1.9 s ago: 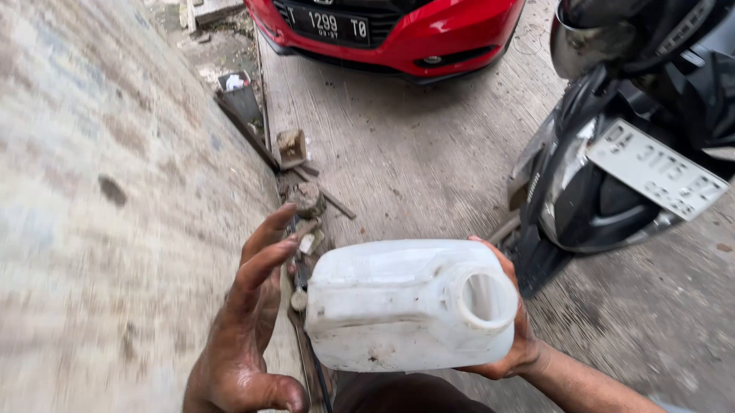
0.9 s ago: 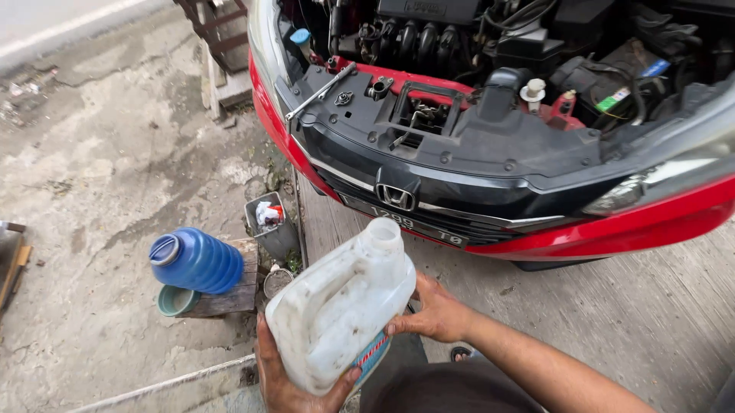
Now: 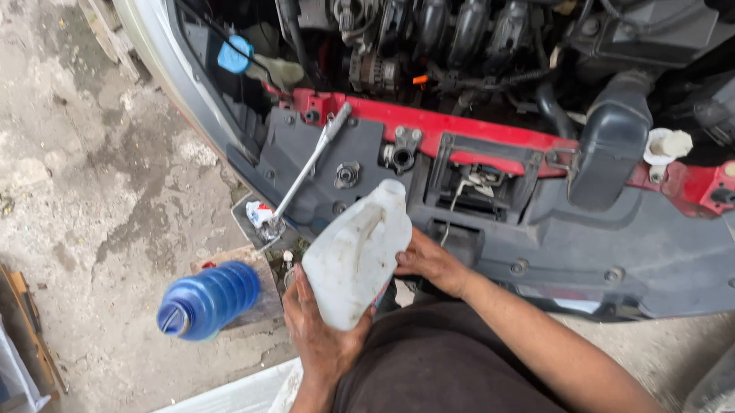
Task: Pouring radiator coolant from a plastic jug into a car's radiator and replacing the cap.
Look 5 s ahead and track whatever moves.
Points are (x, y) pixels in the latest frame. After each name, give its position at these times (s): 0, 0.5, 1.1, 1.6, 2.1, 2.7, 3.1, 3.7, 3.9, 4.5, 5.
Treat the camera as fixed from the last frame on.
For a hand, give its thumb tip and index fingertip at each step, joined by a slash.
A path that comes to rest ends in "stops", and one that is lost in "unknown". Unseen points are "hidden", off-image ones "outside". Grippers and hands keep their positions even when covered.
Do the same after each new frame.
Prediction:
white plastic coolant jug: (356, 257) (355, 237) (357, 236) (358, 235) (359, 233) (360, 232) (359, 233) (360, 232) (360, 232) (357, 239) (385, 315)
left hand: (371, 305)/(294, 271) (367, 285)/(298, 238) (369, 284)/(302, 234) (369, 280)/(304, 230) (371, 278)/(306, 226) (370, 281)/(308, 226) (370, 283)/(306, 228) (371, 282)/(307, 227) (370, 283)/(307, 226) (372, 297)/(294, 253) (386, 373)/(316, 317)
right hand: (398, 256)/(387, 223) (397, 235)/(387, 206) (397, 232)/(384, 207) (399, 231)/(387, 207) (401, 229)/(387, 206) (402, 229)/(386, 207) (401, 230)/(386, 211) (402, 229)/(386, 210) (402, 229)/(386, 213) (407, 238)/(390, 213) (604, 282)/(615, 266)

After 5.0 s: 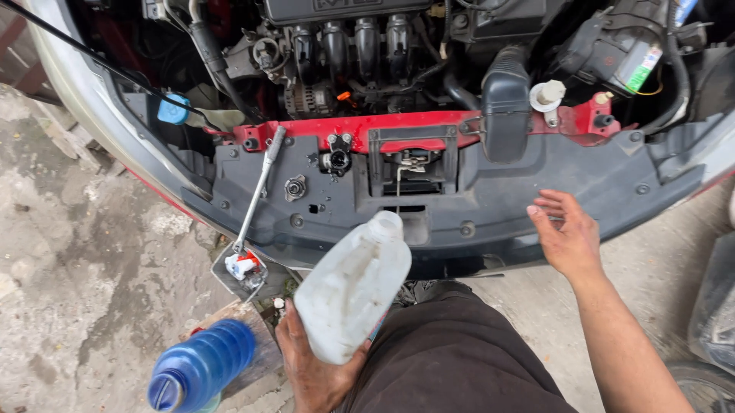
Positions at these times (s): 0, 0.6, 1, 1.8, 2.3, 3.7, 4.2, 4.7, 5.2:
white plastic coolant jug: (350, 288) (433, 259) (538, 237) (508, 285) (557, 251) (569, 154) (574, 150) (572, 145) (575, 143)
small white reservoir cap: (552, 91) hidden hidden hidden hidden (683, 119) stops
left hand: (366, 344)/(285, 302) (467, 307)/(379, 288) (570, 288)/(487, 275) (539, 327)/(468, 312) (582, 301)/(509, 278) (587, 207)/(531, 149) (591, 201)/(536, 144) (591, 197)/(534, 138) (596, 190)/(535, 134)
right hand: (532, 209)/(539, 195) (562, 90)/(579, 77) (545, 101)/(557, 84) (548, 101)/(565, 74) (542, 100)/(550, 87) (682, 133)/(676, 122) (677, 134)/(674, 122) (683, 132)/(676, 121) (686, 131)/(679, 119)

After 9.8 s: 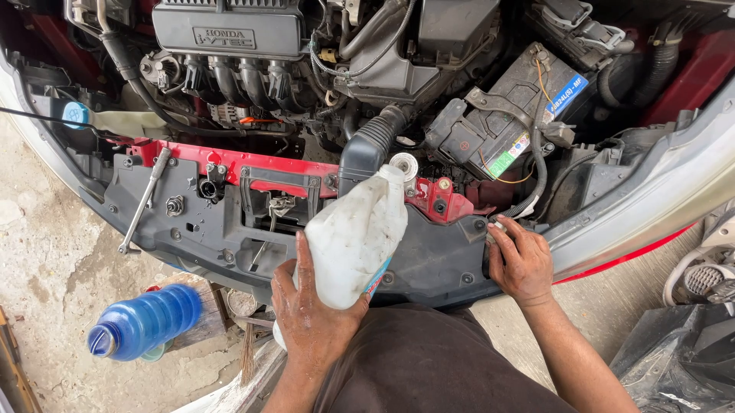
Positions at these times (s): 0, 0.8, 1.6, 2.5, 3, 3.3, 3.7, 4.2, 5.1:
white plastic coolant jug: (355, 239) (333, 275) (339, 247) (355, 232) stops
small white reservoir cap: (496, 227) (465, 208) (475, 179) stops
left hand: (365, 292)/(295, 236) (354, 331)/(262, 306) (350, 305)/(284, 252) (360, 289)/(315, 223) stops
right hand: (497, 239)/(491, 227) (462, 220)/(469, 194) (464, 179)/(484, 168) stops

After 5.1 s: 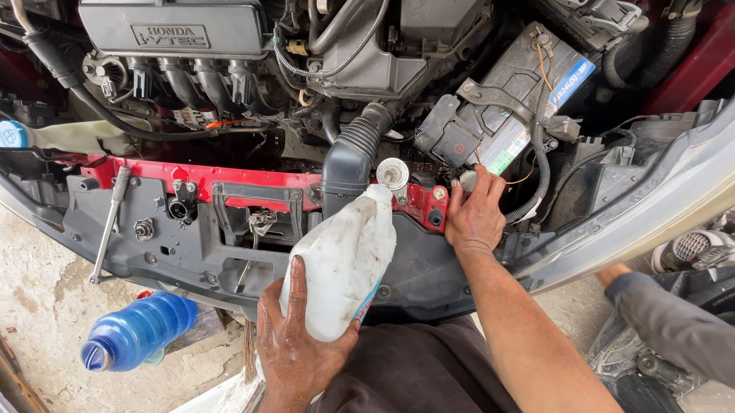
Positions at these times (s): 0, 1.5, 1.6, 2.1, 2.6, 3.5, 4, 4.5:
white plastic coolant jug: (341, 264) (341, 265) (339, 270) (306, 336) (333, 318) (345, 273) (350, 265) (350, 266)
left hand: (354, 323)/(294, 260) (352, 325)/(292, 261) (350, 327)/(287, 273) (336, 391)/(232, 385) (353, 371)/(272, 343) (362, 329)/(297, 277) (366, 322)/(305, 268) (368, 322)/(306, 265)
right hand: (455, 181)/(475, 167) (455, 182)/(475, 168) (454, 182)/(476, 168) (465, 187)/(483, 170) (461, 193)/(478, 180) (456, 196)/(463, 194) stops

